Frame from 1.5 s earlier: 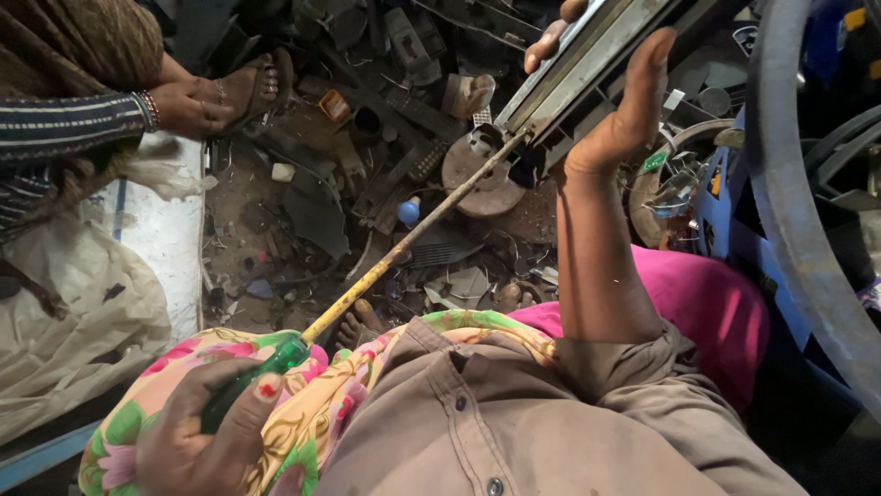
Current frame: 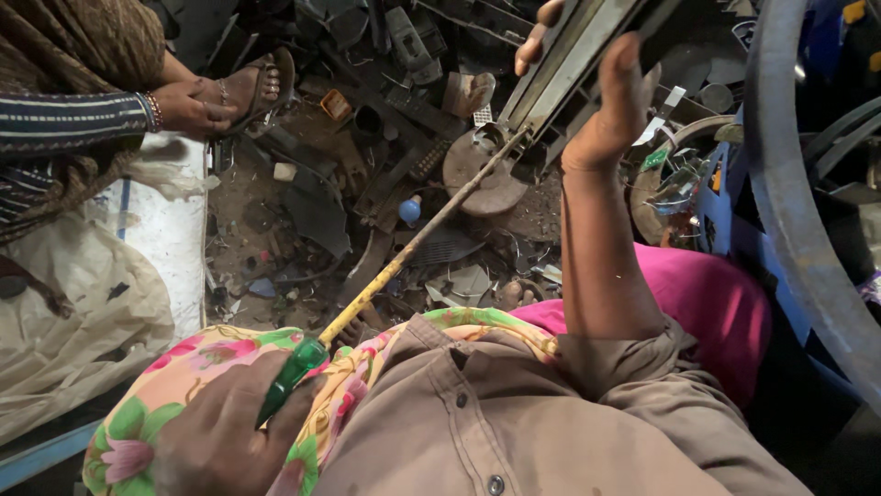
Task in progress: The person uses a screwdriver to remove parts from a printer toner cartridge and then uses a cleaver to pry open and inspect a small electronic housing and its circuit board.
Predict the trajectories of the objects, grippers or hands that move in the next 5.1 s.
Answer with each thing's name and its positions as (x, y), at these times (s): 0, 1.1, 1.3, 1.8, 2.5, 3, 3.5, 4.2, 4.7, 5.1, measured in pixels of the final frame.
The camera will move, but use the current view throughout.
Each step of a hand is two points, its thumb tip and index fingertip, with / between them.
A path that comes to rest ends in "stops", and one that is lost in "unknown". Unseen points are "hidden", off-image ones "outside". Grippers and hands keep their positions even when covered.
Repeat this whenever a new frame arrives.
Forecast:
green-handled screwdriver with yellow sleeve: (381, 280) (363, 277) (373, 274) (371, 284) (382, 287) (377, 276) (394, 294) (382, 296) (386, 302) (389, 304)
black printer toner cartridge: (578, 66) (570, 67) (577, 65) (569, 65) (565, 62) (580, 63) (589, 65) (608, 72) (618, 81) (632, 87)
left hand: (307, 404)/(299, 366) (279, 368)/(264, 338) (308, 385)/(291, 328) (289, 356)/(292, 350) (321, 355)/(327, 353) (326, 381)/(294, 327) (337, 358)/(353, 358) (326, 398)/(312, 349) (331, 402)/(325, 353) (331, 405)/(323, 353)
right hand: (632, 50)/outside (597, 65)/(556, 14) (630, 39)/outside (614, 49)/(561, 5) (583, 55)/(550, 12) (648, 27)/(573, 4) (648, 36)/outside (701, 24)/(622, 1) (724, 48)/(624, 16) (764, 65)/(664, 17)

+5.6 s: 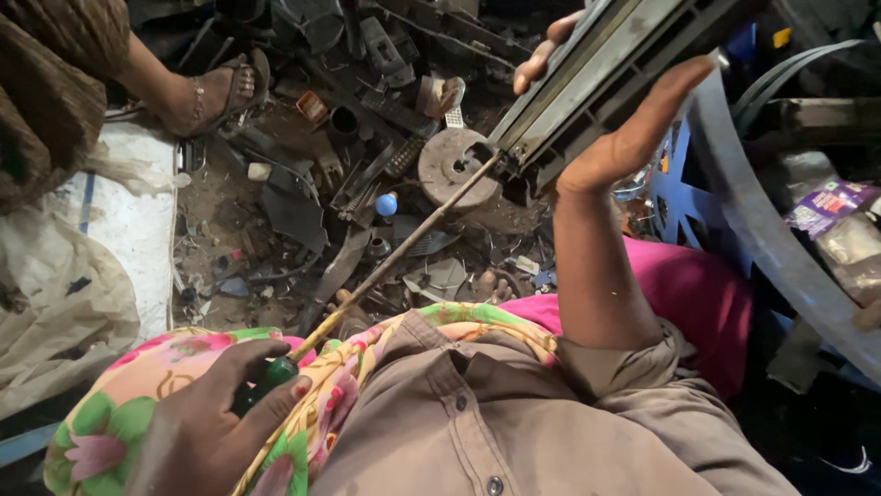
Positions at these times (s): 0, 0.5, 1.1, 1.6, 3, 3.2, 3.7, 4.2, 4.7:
green-handled screwdriver with yellow sleeve: (354, 299) (333, 296) (303, 293) (244, 148) (324, 145) (326, 146) (350, 151) (363, 148) (368, 153)
black printer toner cartridge: (599, 76) (574, 50) (500, 60) (445, 146) (429, 213) (430, 212) (439, 215) stops
left hand: (295, 397)/(280, 342) (273, 384)/(249, 338) (214, 390)/(209, 329) (196, 157)/(169, 136) (316, 142)/(297, 125) (320, 142)/(300, 130) (345, 144)/(327, 125) (359, 142)/(343, 123) (364, 144)/(347, 125)
right hand: (706, 83)/(597, 26) (655, 54)/outside (504, 71)/(462, 71) (448, 167)/(454, 139) (427, 214)/(428, 198) (430, 215)/(434, 196) (436, 215)/(440, 197) stops

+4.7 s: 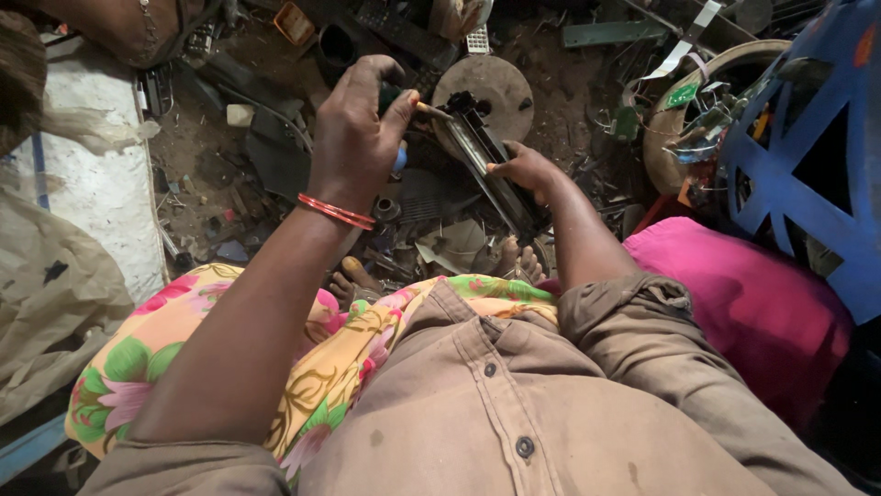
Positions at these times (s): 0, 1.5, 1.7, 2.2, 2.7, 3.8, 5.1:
green-handled screwdriver with yellow sleeve: (418, 106) (418, 100) (420, 101) (420, 101) (422, 101) (434, 108) (147, 89)
black printer toner cartridge: (493, 168) (495, 168) (495, 168) (496, 168) (496, 169) (494, 169) (426, 114)
left hand: (413, 94)/(393, 72) (414, 85)/(394, 65) (418, 88)/(396, 68) (417, 85)/(398, 66) (418, 88)/(398, 65) (433, 104)/(416, 74) (127, 115)/outside
right hand: (486, 169)/(494, 145) (486, 171)/(494, 143) (487, 170)/(494, 145) (488, 171)/(495, 145) (487, 171)/(494, 146) (487, 173)/(496, 147) (428, 138)/(420, 85)

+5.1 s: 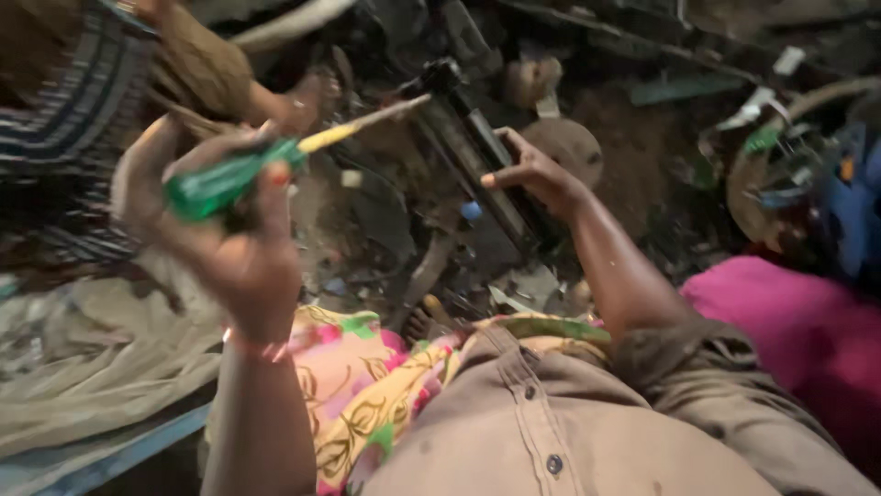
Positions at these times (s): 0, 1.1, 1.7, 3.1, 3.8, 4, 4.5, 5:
green-handled screwdriver with yellow sleeve: (300, 147) outside outside (504, 169) (500, 170) hidden hidden hidden
black printer toner cartridge: (485, 163) (365, 212) (385, 194) (553, 226) (547, 228) stops
left hand: (287, 163)/(176, 138) outside outside (488, 165)/(499, 150) (493, 138)/(490, 132) (484, 147)/(482, 131) (507, 145)/(497, 135) (496, 146)/(496, 137)
right hand: (485, 182)/(481, 140) (367, 218)/(344, 182) (392, 203)/(371, 156) (543, 222)/(552, 205) stops

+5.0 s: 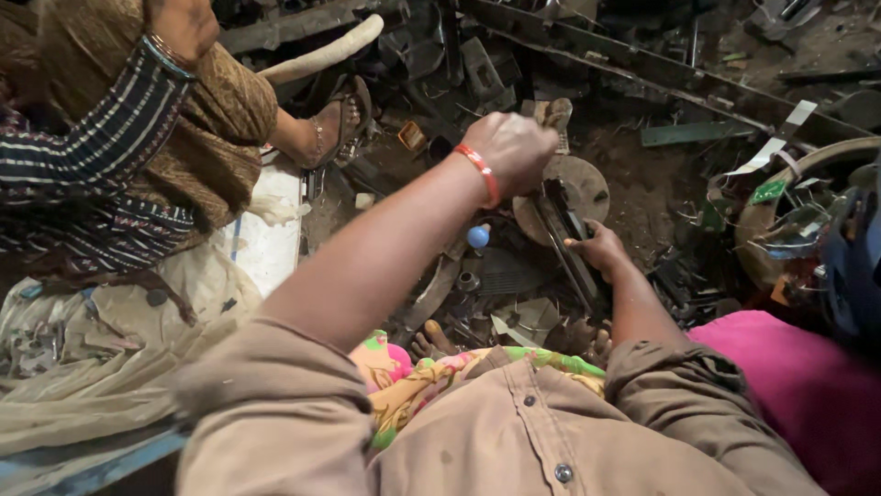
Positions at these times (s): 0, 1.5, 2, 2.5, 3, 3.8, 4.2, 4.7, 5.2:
green-handled screwdriver with yellow sleeve: hidden (551, 156) (546, 157) (542, 156) (534, 149) (563, 164) (562, 167) (544, 166) (413, 188)
black printer toner cartridge: (571, 245) (576, 235) (576, 233) (575, 229) (575, 231) (580, 228) (582, 231) (583, 230) (524, 195)
left hand: (531, 166)/(531, 157) (546, 141)/(558, 111) (542, 126)/(551, 113) (539, 149)/(540, 120) (538, 111)/(510, 100) (561, 153)/(569, 117) (548, 164)/(557, 130) (543, 145)/(535, 124) (411, 186)/(423, 171)
right hand: (566, 243)/(580, 222) (572, 238)/(584, 220) (570, 235)/(579, 216) (572, 232)/(581, 215) (571, 235)/(581, 220) (575, 234)/(585, 217) (575, 234)/(587, 215) (575, 234)/(590, 213) (524, 204)/(513, 181)

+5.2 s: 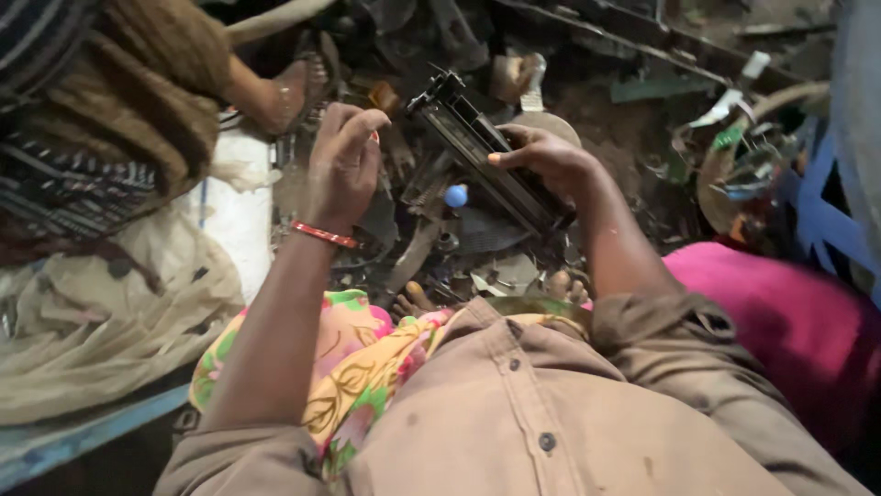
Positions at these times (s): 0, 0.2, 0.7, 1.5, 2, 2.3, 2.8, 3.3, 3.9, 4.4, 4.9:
green-handled screwdriver with yellow sleeve: (374, 139) hidden hidden hidden (390, 220) (386, 212) (390, 209) (380, 206) (390, 213) stops
black printer toner cartridge: (491, 154) (480, 161) (458, 155) (417, 147) (404, 146) (395, 140) (390, 137) (394, 136) (400, 132) (402, 134) (402, 143)
left hand: (372, 138)/(385, 120) (351, 126)/(354, 115) (368, 120)/(363, 109) (357, 116)/(342, 111) (360, 111)/(344, 91) (348, 115)/(340, 100) (347, 106)/(342, 92) (331, 103)/(344, 94) (351, 105)/(345, 98) (349, 104)/(351, 96) (349, 113)/(353, 106)
right hand: (492, 163)/(480, 140) (483, 164)/(468, 138) (456, 167)/(452, 128) (416, 172)/(425, 123) (410, 181)/(427, 126) (408, 185)/(416, 131) (410, 185)/(414, 126) (445, 169)/(412, 123) (405, 183)/(414, 119) (407, 185)/(415, 121) (411, 181)/(410, 125)

